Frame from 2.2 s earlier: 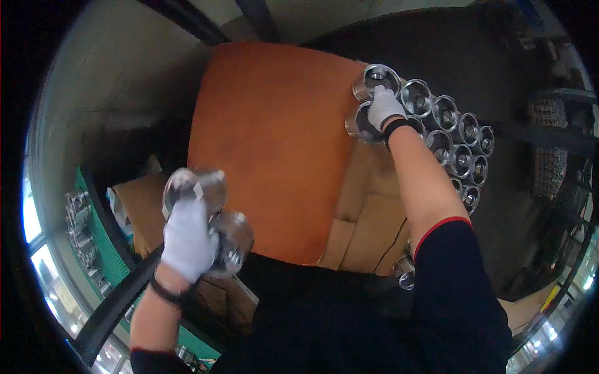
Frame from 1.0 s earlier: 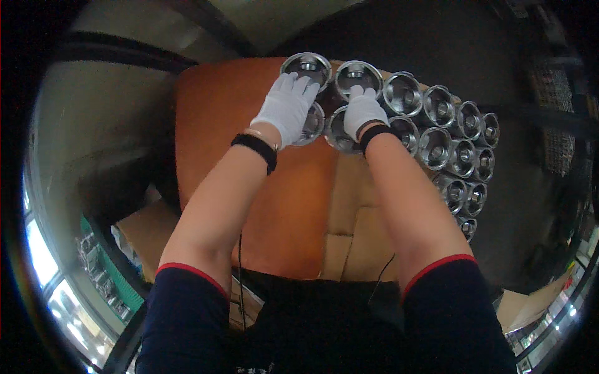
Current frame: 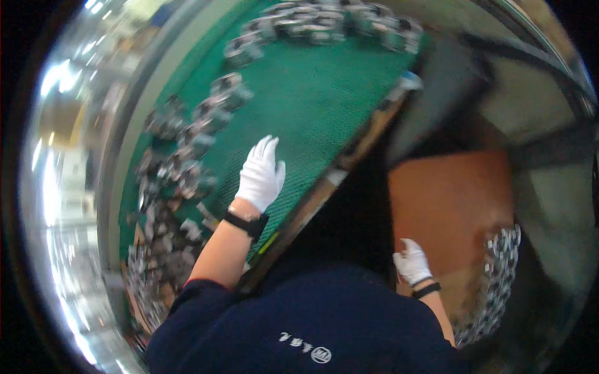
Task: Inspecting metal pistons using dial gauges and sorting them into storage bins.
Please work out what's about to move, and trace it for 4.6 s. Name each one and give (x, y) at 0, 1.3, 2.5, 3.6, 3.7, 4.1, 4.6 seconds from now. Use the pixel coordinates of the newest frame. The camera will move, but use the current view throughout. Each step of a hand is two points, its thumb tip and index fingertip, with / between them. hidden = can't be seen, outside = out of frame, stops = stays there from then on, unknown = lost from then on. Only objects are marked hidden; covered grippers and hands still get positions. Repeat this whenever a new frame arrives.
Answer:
pair of metal pistons: (221, 103) (210, 104) (330, 189) (500, 202) stops
pair of metal pistons: (183, 175) (189, 179) (199, 179) (356, 209) (379, 207) (476, 178) (497, 176)
left hand: (279, 163)/(275, 138) (206, 183)/(191, 172) (206, 174)/(199, 172) (336, 220)/(352, 179) (362, 220)/(376, 174) (468, 178)/(474, 176) (495, 175)/(495, 176)
right hand: (398, 254)/(403, 240) (216, 98)/(227, 88) (328, 184)/(323, 174) (496, 203)/(500, 199) stops

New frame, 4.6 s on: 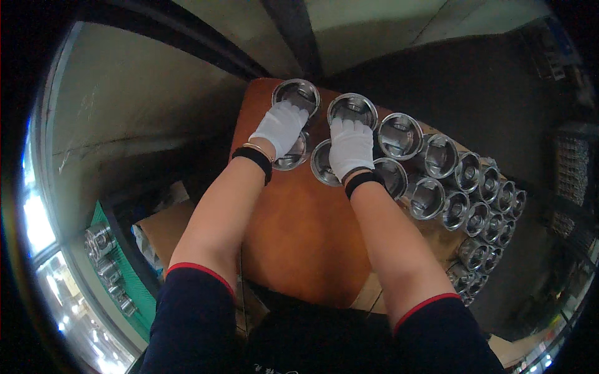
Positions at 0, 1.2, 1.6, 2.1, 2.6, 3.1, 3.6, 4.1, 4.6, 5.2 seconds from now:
pair of metal pistons: (343, 139) (341, 146) (312, 161) stops
left hand: (293, 122)/(298, 117) (260, 301)/(247, 275) (246, 342)/(233, 328) unknown
right hand: (338, 139)/(338, 127) (337, 158)/(337, 130) (324, 308)/(320, 294) (354, 322)/(356, 311) (370, 308)/(375, 304) (355, 303)/(362, 296) (332, 319)/(338, 310) (334, 325)/(342, 317) (350, 298)/(356, 290) (355, 290)/(361, 281)

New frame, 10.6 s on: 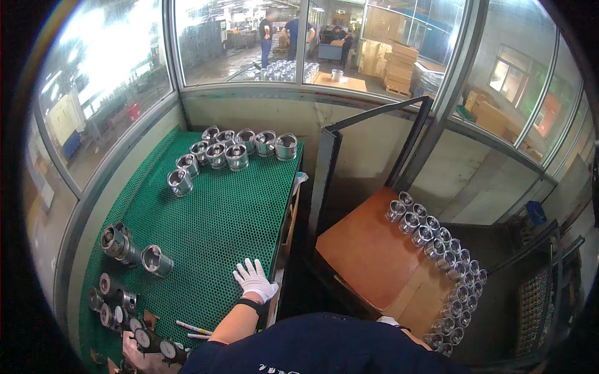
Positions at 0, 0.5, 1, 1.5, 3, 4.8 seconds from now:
right hand: (374, 327)/(375, 327) (371, 329)/(373, 329) (371, 329)/(373, 328) (373, 331)/(373, 330) (377, 328)/(378, 328) (389, 322)/(390, 321)

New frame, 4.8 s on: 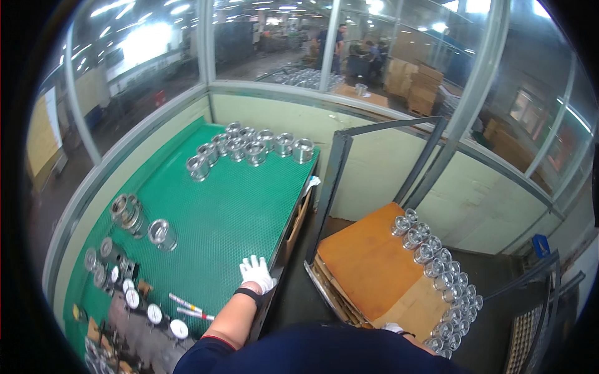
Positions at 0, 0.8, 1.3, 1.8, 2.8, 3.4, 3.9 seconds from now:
metal piston: hidden hidden hidden hidden outside (154, 363) (153, 362)
left hand: (275, 281)/(259, 259) outside unknown
right hand: (378, 334)/(380, 334) (334, 314)/(336, 313) (281, 335)/(277, 333) (209, 365)/(197, 359) outside/(149, 356) (202, 369)/(195, 344) (201, 369)/(193, 343)

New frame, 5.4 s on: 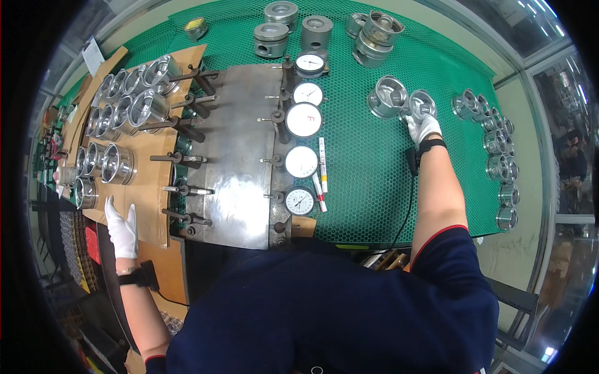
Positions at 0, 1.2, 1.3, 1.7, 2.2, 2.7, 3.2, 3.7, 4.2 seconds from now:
metal piston: (118, 164) (234, 201) (236, 202) (251, 195) (260, 177) (260, 176) (259, 176) (268, 213) (432, 155)
left hand: (128, 207)/(109, 194) (172, 215)/(180, 191) (181, 215)/(188, 190) (229, 228)/(220, 186) (232, 213)/(223, 179) (235, 215)/(224, 178) (232, 212)/(223, 177) (214, 233)/(225, 184) (163, 217)/(159, 197)
right hand: (421, 111)/(416, 109) (208, 259)/(217, 177) (213, 256)/(222, 176) (220, 227)/(217, 179) (253, 234)/(276, 200) (251, 235)/(276, 198) (250, 235)/(277, 196) (281, 233)/(287, 188) (436, 164)/(429, 164)

